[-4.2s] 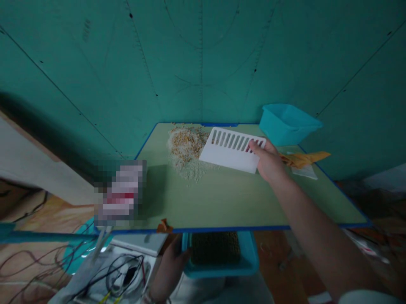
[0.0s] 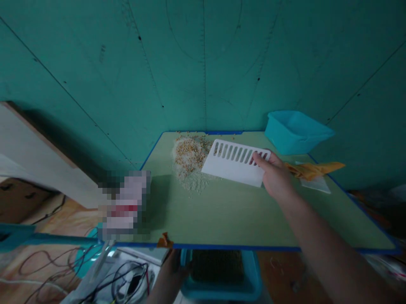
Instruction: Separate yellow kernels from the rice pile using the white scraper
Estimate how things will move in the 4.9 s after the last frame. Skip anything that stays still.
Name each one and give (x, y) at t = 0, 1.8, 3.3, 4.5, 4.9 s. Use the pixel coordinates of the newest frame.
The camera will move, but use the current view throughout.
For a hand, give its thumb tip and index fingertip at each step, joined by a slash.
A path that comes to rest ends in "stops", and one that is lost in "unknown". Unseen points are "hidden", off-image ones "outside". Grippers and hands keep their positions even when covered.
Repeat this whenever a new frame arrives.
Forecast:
white slotted scraper: (236, 164) (223, 165) (213, 180) (208, 196) (206, 214)
blue tub with green beans and kernels: (221, 273) hidden (211, 266) (207, 267) (207, 269)
right hand: (254, 153)/(255, 155) (238, 159)/(238, 157) (228, 169)/(226, 168) (220, 181)/(220, 181) (220, 198)/(221, 197)

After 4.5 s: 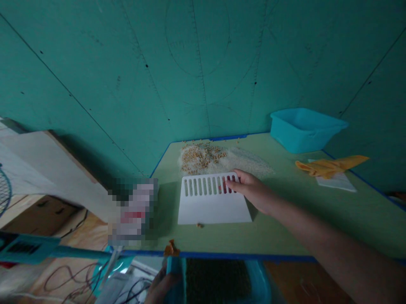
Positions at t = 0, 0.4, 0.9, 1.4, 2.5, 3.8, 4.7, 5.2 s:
white slotted scraper: (213, 199) (211, 218) (217, 223) (219, 223) (227, 176) (226, 180) (230, 173) (231, 175)
blue tub with green beans and kernels: (219, 281) (219, 284) (217, 287) (217, 288) hidden (215, 291) (217, 288) (218, 282)
left hand: (181, 272)/(179, 264) (179, 276)/(174, 271) stops
right hand: (224, 183)/(225, 183) (225, 201)/(226, 200) (230, 204)/(230, 204) (229, 203)/(231, 203) (239, 165)/(241, 161) (237, 168)/(241, 164) (242, 164)/(246, 161) (243, 164)/(246, 161)

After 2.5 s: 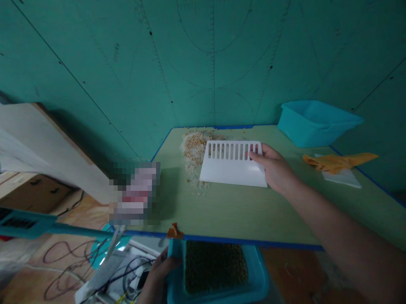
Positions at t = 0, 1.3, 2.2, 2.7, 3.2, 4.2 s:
blue tub with green beans and kernels: hidden (217, 271) (217, 269) (216, 263) stops

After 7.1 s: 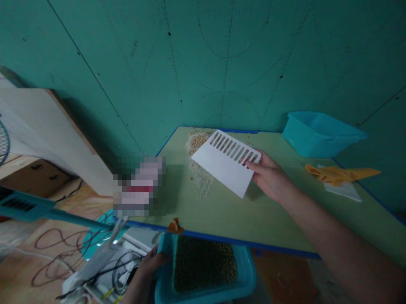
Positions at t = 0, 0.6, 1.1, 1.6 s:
white slotted scraper: (226, 162) (225, 167) (213, 165) (209, 179)
blue tub with green beans and kernels: (205, 267) (195, 271) (186, 274) (185, 272)
left hand: (172, 256)/(176, 243) (162, 265)/(161, 256) (154, 268)/(154, 258) (155, 275)/(154, 257)
right hand: (245, 163)/(248, 153) (240, 158)/(240, 152) (227, 154)/(226, 148) (224, 166)/(223, 161)

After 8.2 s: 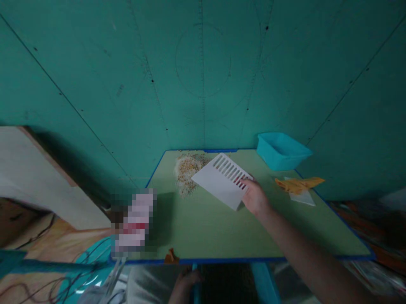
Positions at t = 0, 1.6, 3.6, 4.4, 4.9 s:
white slotted scraper: (223, 180) (186, 179) (187, 183) (188, 185) (189, 190)
blue tub with green beans and kernels: hidden (212, 279) (214, 288) stops
right hand: (240, 180)/(241, 175) (196, 169)/(197, 166) (198, 174)/(200, 169) (197, 175)/(198, 171) (198, 179)/(199, 174)

